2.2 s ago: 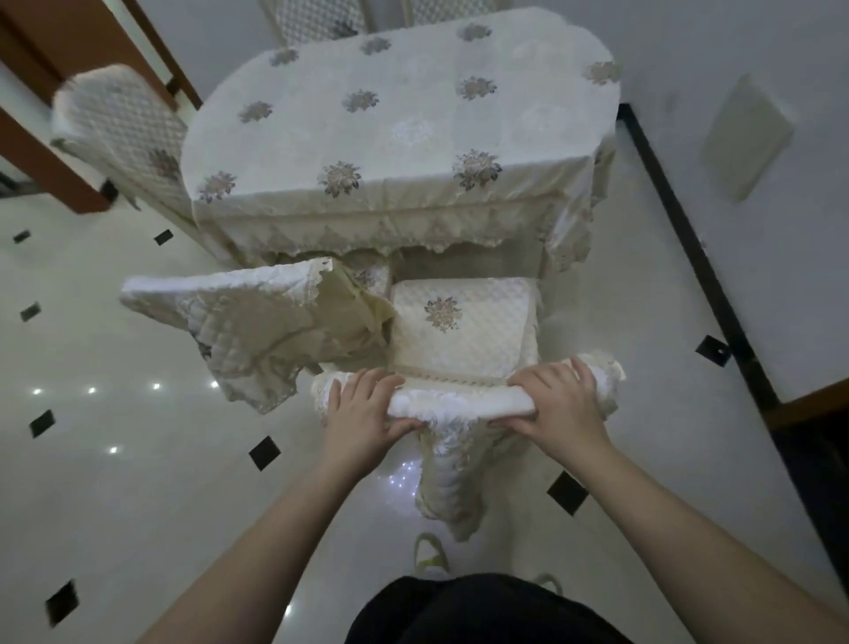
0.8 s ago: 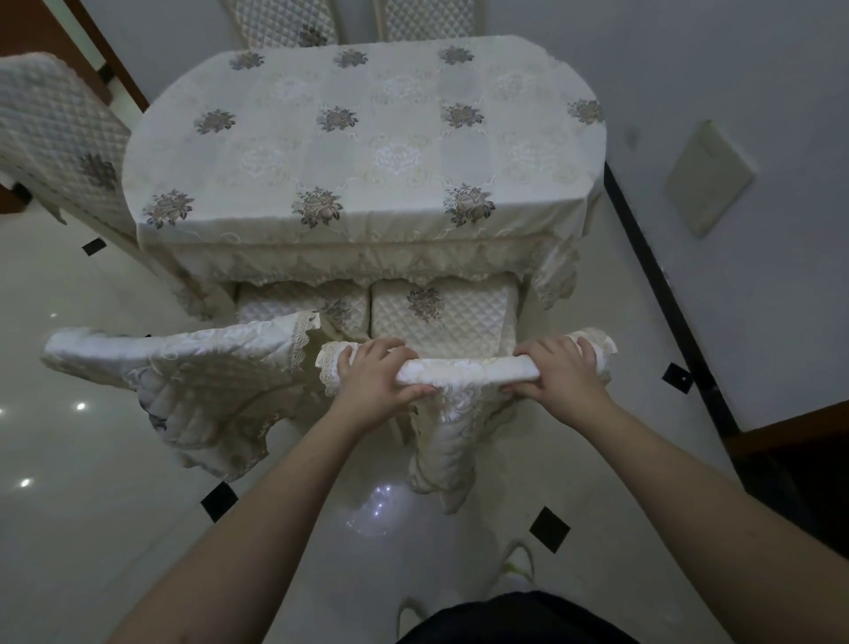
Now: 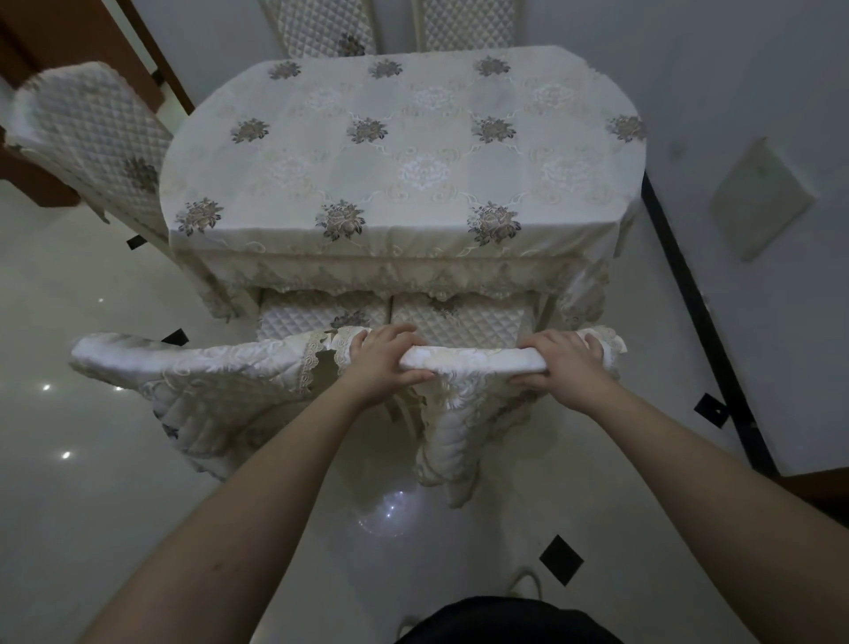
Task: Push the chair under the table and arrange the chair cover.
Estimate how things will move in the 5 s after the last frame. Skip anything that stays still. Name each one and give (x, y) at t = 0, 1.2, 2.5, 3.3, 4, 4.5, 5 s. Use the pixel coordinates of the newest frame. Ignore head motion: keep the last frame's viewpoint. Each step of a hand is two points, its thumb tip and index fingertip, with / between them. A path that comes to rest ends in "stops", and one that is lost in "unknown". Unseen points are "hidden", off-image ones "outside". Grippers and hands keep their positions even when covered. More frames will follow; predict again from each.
left hand: (434, 371)/(426, 343) (435, 356)/(429, 328) (429, 365)/(408, 322) (386, 469)/(383, 412) (582, 563)/(579, 478) outside (847, 496)/(834, 428)
right hand: (508, 377)/(518, 347) (516, 362)/(520, 333) (526, 380)/(547, 324) (495, 470)/(524, 411) (643, 597)/(672, 532) outside outside

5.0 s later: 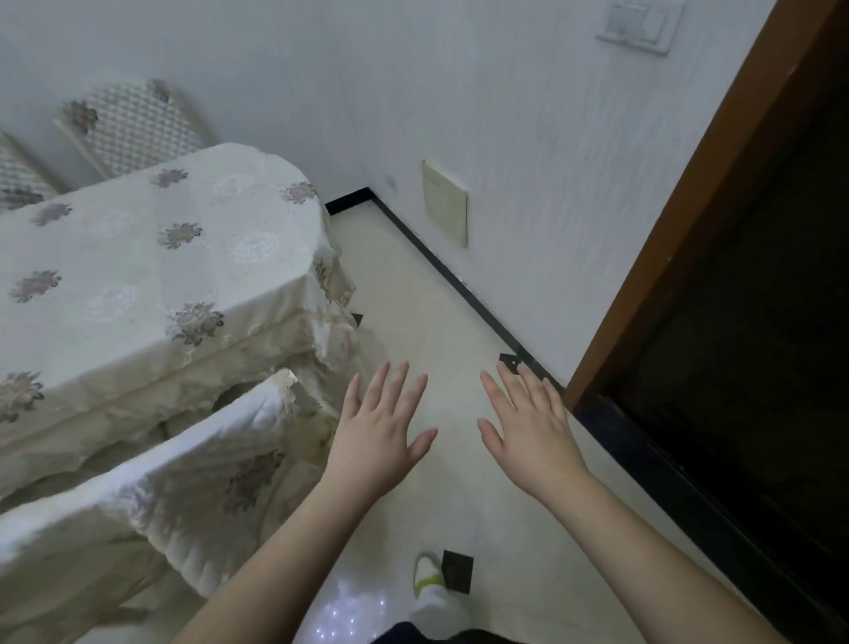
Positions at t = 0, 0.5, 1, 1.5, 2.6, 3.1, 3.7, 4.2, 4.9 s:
left hand: (432, 430)/(416, 382) (411, 306)/(401, 280) (445, 204)/(431, 184) (389, 163)/(372, 155) (329, 90)/(317, 88) (295, 97)/(282, 97) (246, 77)/(235, 81) (222, 66)/(207, 67) (153, 67)/(136, 67)
right hand: (482, 416)/(486, 371) (448, 306)/(454, 285) (484, 213)/(486, 200) (424, 167)/(423, 157) (358, 91)/(360, 91) (314, 87)/(312, 86) (273, 66)/(272, 66) (238, 53)/(233, 55) (164, 50)/(154, 47)

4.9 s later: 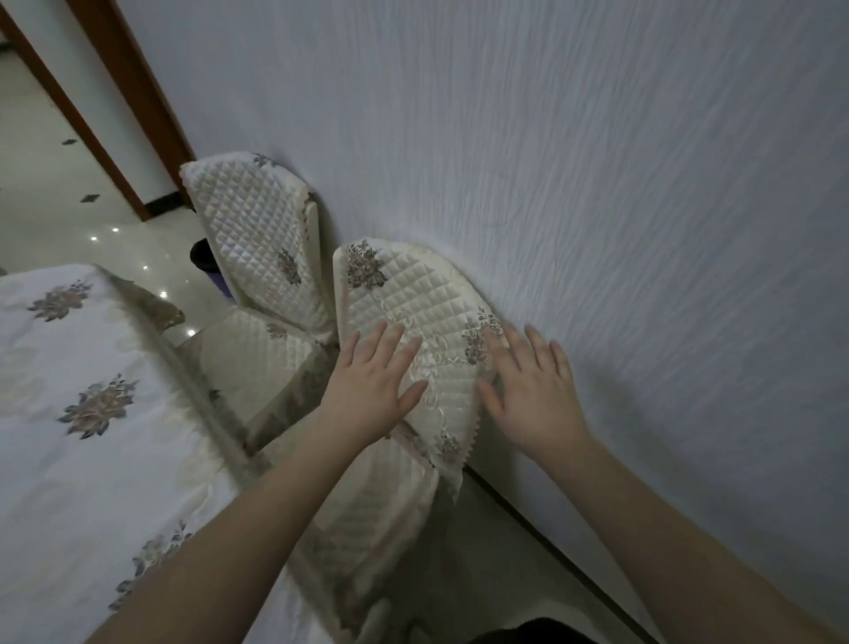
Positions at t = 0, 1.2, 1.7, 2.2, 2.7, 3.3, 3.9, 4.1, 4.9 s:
dining chair with cream quilted floral cover: (418, 365) (412, 343) (405, 352) (381, 362) (348, 384) (329, 405) (315, 381) (311, 387) (329, 390)
left hand: (421, 380)/(410, 339) (426, 264)/(416, 243) (430, 275)/(417, 251) (404, 286)/(391, 265) (365, 311)/(351, 288) (334, 334)/(316, 307) (382, 354)/(334, 337) (396, 365)/(337, 341) (398, 373)/(352, 354)
right hand: (483, 377)/(494, 335) (453, 310)/(468, 279) (461, 337)/(475, 302) (429, 329)/(443, 296) (396, 357)/(399, 318) (365, 385)/(366, 349) (307, 312)/(287, 295) (294, 329)/(271, 299) (302, 317)/(276, 283)

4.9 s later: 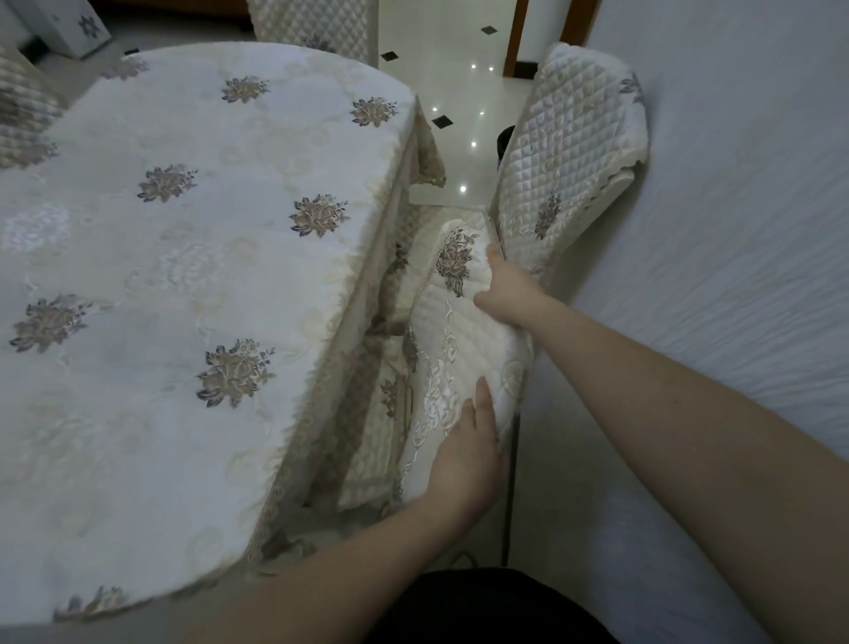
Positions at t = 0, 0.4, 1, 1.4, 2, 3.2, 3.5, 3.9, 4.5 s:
dining chair with cream quilted floral cover: (448, 365) (442, 391) (447, 386) (448, 389) (445, 398) (450, 408) (446, 407) (451, 403) (447, 416)
left hand: (494, 443)/(477, 378) (490, 471)/(476, 401) (508, 479)/(487, 400) (510, 478)/(487, 398) (506, 485)/(487, 402) (507, 478)/(490, 407) (499, 488)/(485, 413) (506, 485)/(489, 409) (509, 495)/(479, 422)
right hand: (479, 294)/(493, 240) (485, 313)/(504, 260) (492, 317)/(517, 267) (490, 316)/(518, 266) (494, 318)/(519, 266) (498, 317)/(519, 265) (494, 321)/(516, 270) (499, 321)/(523, 271) (489, 332)/(519, 279)

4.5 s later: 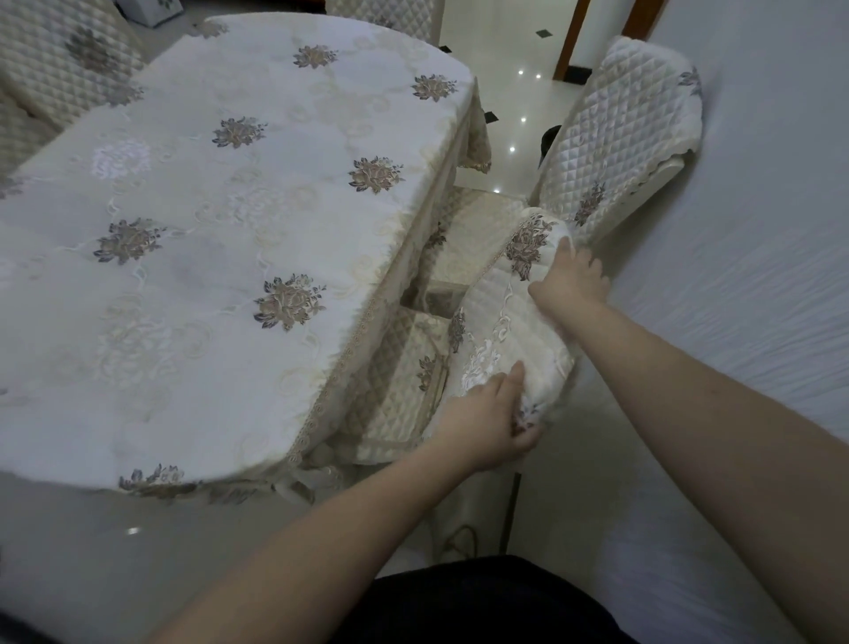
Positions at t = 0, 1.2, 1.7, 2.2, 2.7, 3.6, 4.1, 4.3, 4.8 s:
dining chair with cream quilted floral cover: (494, 339) (154, 588) hidden hidden hidden hidden hidden hidden hidden
left hand: (541, 419)/(517, 356) outside outside outside outside outside outside outside outside
right hand: (532, 283)/(567, 238) outside outside outside outside outside outside outside outside

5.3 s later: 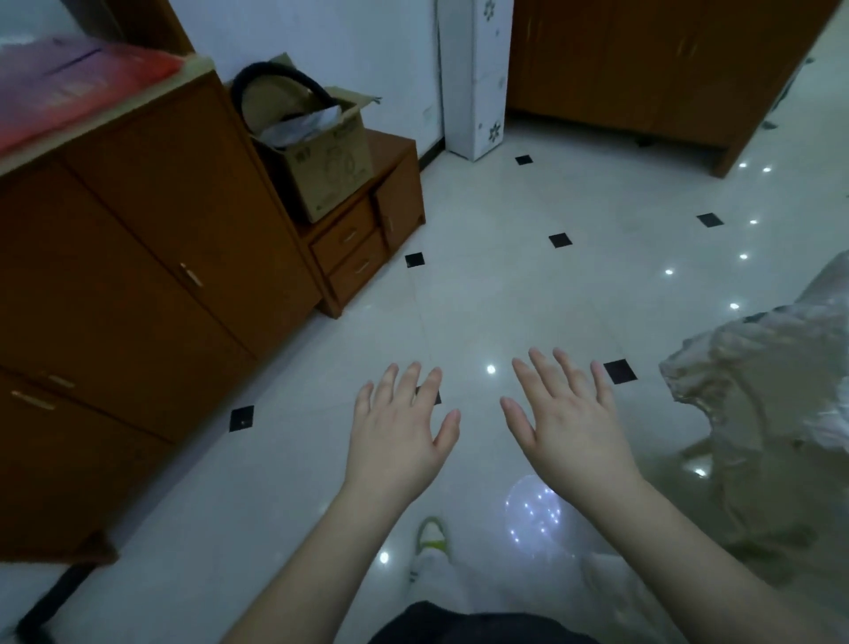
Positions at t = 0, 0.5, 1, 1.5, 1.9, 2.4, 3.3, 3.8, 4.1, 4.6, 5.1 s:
left hand: (454, 408)/(434, 368) (506, 270)/(504, 251) (621, 185)/(618, 174) (677, 114)/(679, 101) (727, 75)/(736, 64) outside outside outside outside outside outside
right hand: (510, 399)/(527, 373) (542, 273)/(563, 266) (652, 187)/(671, 187) (702, 120)/(718, 120) (754, 82)/(773, 84) outside outside outside outside outside outside

